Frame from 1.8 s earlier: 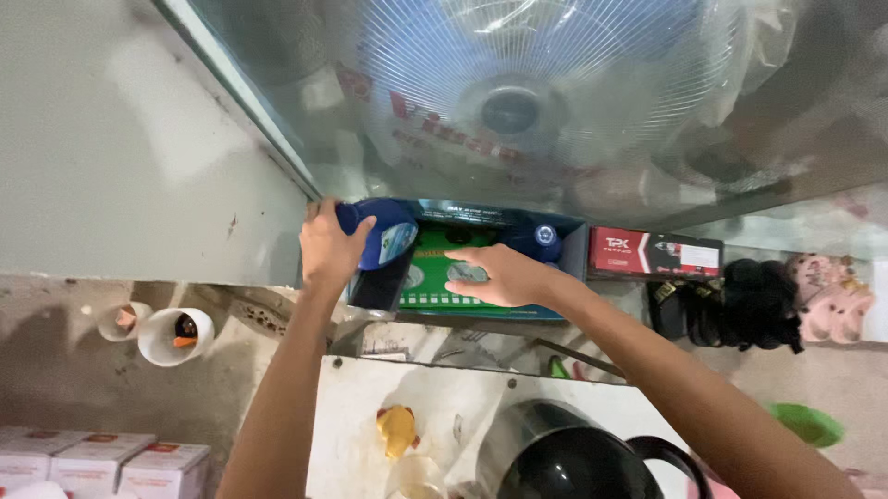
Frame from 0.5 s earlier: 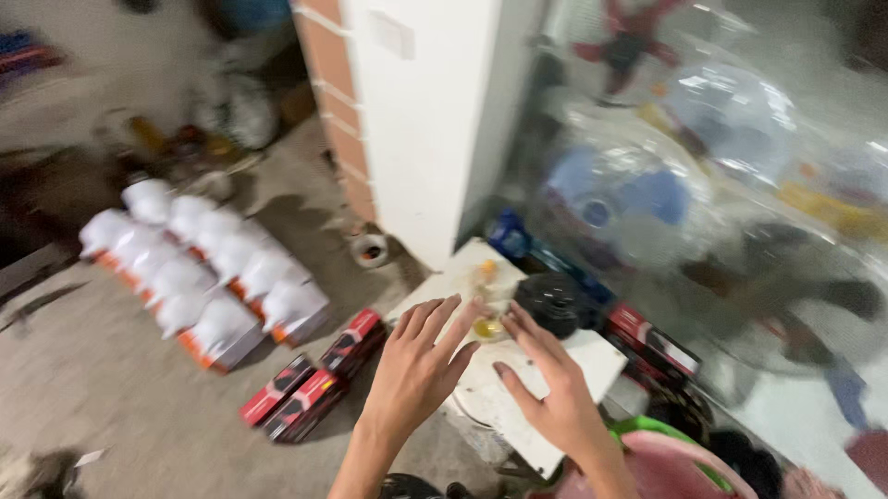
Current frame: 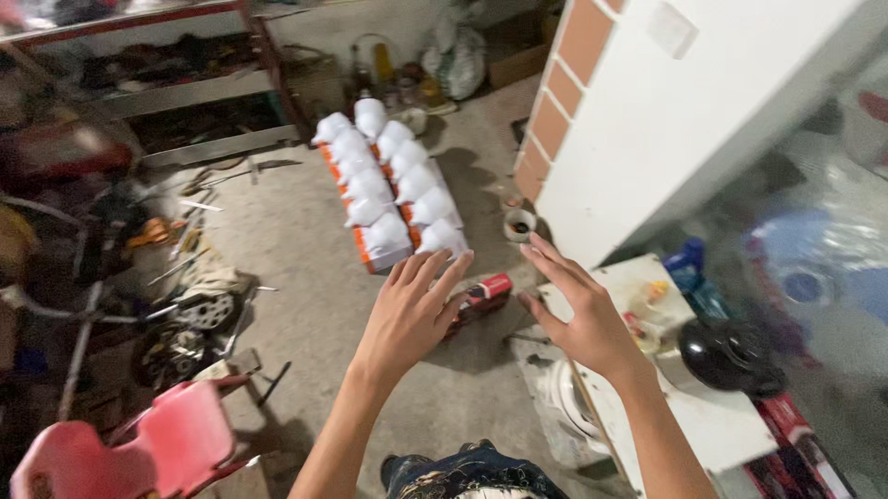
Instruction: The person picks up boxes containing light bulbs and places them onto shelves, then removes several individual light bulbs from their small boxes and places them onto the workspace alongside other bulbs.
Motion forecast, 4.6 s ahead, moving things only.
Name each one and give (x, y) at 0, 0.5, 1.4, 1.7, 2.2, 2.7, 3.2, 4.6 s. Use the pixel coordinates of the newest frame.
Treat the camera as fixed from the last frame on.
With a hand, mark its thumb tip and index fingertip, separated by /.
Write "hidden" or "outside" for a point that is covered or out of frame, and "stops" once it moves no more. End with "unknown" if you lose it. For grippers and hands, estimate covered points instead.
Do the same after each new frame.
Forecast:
red and black electric drill box with yellow sticker: (429, 326) (429, 326) (429, 326) (431, 325) (395, 321) (316, 347) (273, 301) (100, 79)
left hand: (464, 297)/(466, 253) (378, 326)/(377, 287) (405, 334)/(400, 309) (406, 339)/(403, 315) (368, 335)/(357, 314) (198, 344)/(194, 329) (188, 373)/(177, 346) outside
right hand: (525, 303)/(525, 247) (452, 304)/(448, 270) (453, 330)/(447, 309) (457, 334)/(447, 307) (435, 332)/(428, 296) (385, 290)/(383, 275) (352, 222)/(347, 224) (214, 62)/(200, 78)

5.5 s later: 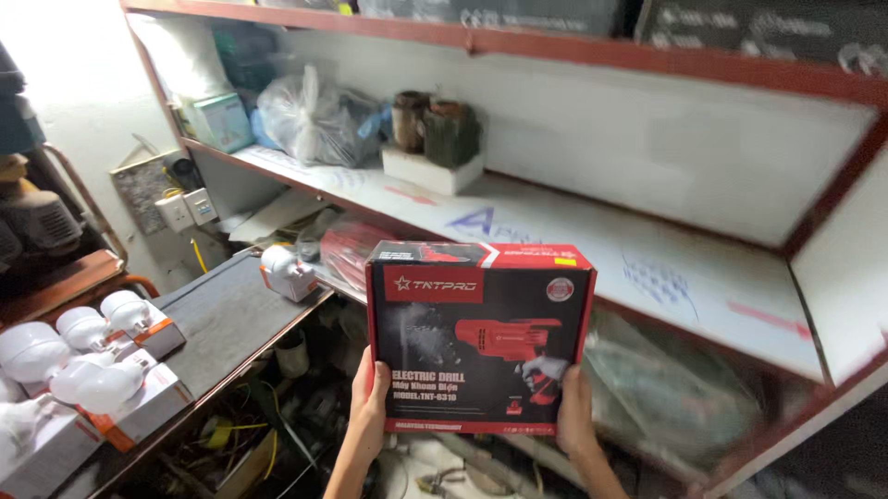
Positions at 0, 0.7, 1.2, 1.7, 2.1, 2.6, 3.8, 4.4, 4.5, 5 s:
red and black electric drill box with yellow sticker: (476, 340) (429, 213) (374, 122) (307, 120) (302, 122) (282, 120) (271, 114) (273, 112) (272, 114) (274, 121)
left hand: (382, 355)/(394, 332) (355, 217)/(362, 229) (344, 111)/(314, 100) (338, 114)/(316, 83) (330, 119)/(314, 94) (311, 117)/(294, 89) (298, 113)/(282, 87) (294, 112)/(277, 85) (292, 114)/(275, 87) (300, 145)/(299, 127)
right hand: (575, 365)/(547, 363) (473, 236)/(482, 224) (396, 155)/(418, 149) (335, 163)/(363, 148) (326, 171)/(339, 152) (305, 164)/(322, 145) (295, 165)/(308, 137) (299, 165)/(319, 149) (304, 164)/(317, 149) (301, 149)/(302, 126)

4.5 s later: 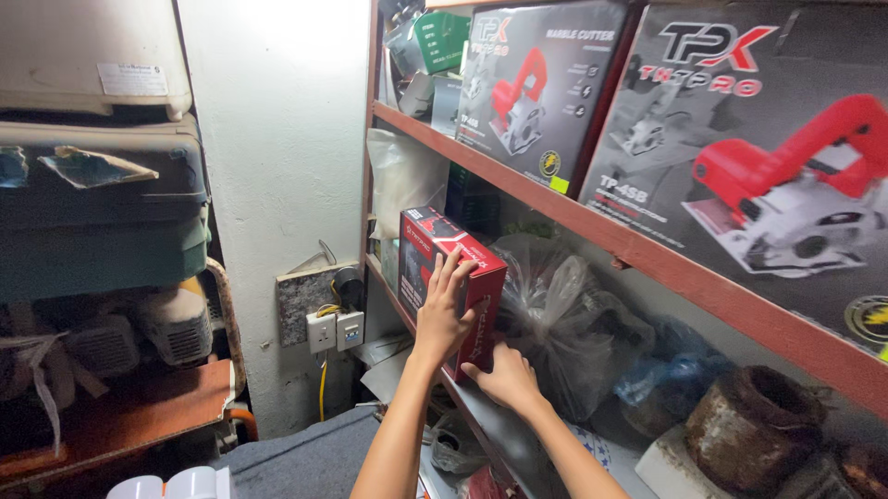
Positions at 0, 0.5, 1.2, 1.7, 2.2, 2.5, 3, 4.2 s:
red and black electric drill box with yellow sticker: (448, 287) (447, 316) stops
left hand: (481, 307)/(473, 262) (502, 489)/(513, 442) unknown
right hand: (465, 372)/(492, 343) (492, 452)/(508, 390) outside unknown

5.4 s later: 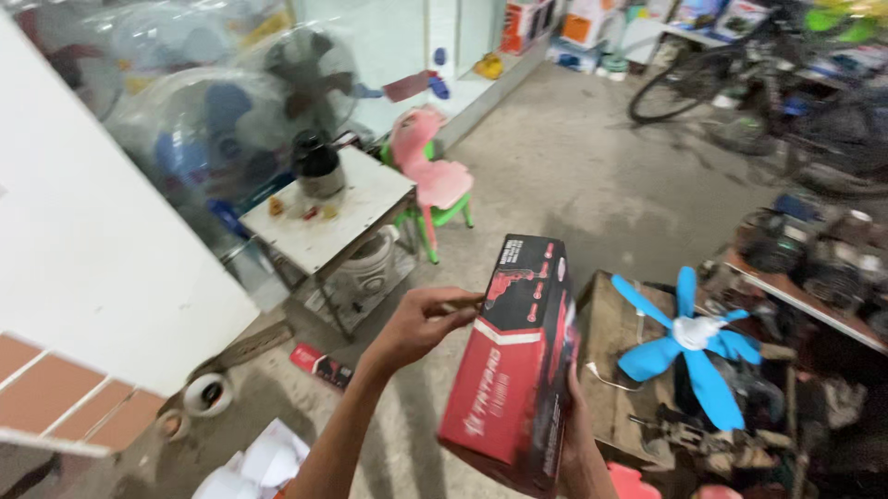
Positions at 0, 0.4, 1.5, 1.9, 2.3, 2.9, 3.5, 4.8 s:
red and black electric drill box: (513, 363) outside outside outside outside hidden hidden hidden
left hand: (473, 315)/(481, 294) (557, 445)/(579, 386) outside outside outside unknown
right hand: (579, 367)/(544, 363) outside outside outside unknown

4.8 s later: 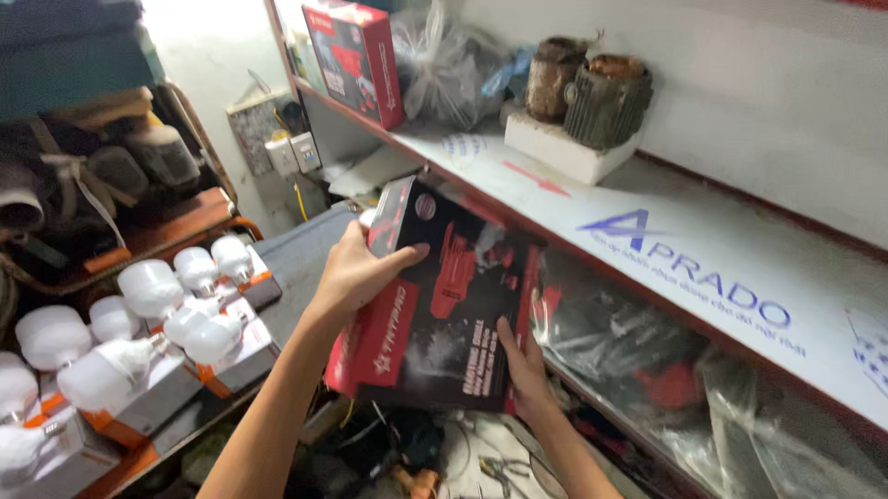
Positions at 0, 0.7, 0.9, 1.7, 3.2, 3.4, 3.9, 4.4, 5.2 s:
red and black electric drill box: (437, 302) (493, 269) (501, 253) (498, 89) (437, 83) (442, 79) (432, 82) (432, 82) hidden
left hand: (423, 249)/(384, 230) (495, 190)/(491, 161) (534, 160)/(505, 157) (528, 17)/(498, 25) (482, 90)/(465, 43) (481, 88)/(463, 37) (434, 181)/(429, 159) (375, 328)/(354, 296) outside
right hand: (504, 326)/(494, 323) (507, 276)/(473, 290) (521, 263)/(481, 277) (508, 143)/(547, 116) (457, 131)/(499, 102) (460, 124)/(497, 103) (451, 147)/(483, 111) (392, 291)/(388, 240) outside

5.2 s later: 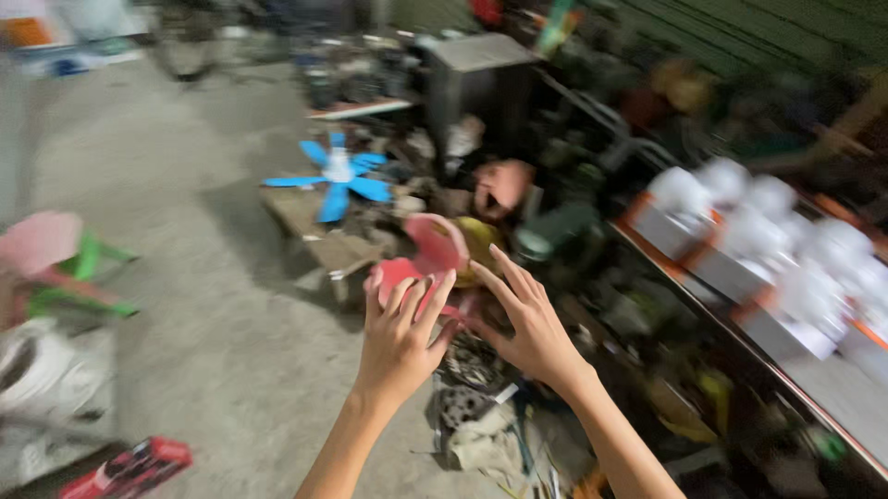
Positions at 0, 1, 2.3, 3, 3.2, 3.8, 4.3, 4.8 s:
red and black electric drill box: (128, 471) (128, 471) (128, 471) (128, 471) outside outside outside outside
left hand: (455, 317)/(451, 268) outside outside outside outside outside outside (114, 492)/outside
right hand: (472, 325)/(476, 263) outside outside outside outside outside outside outside

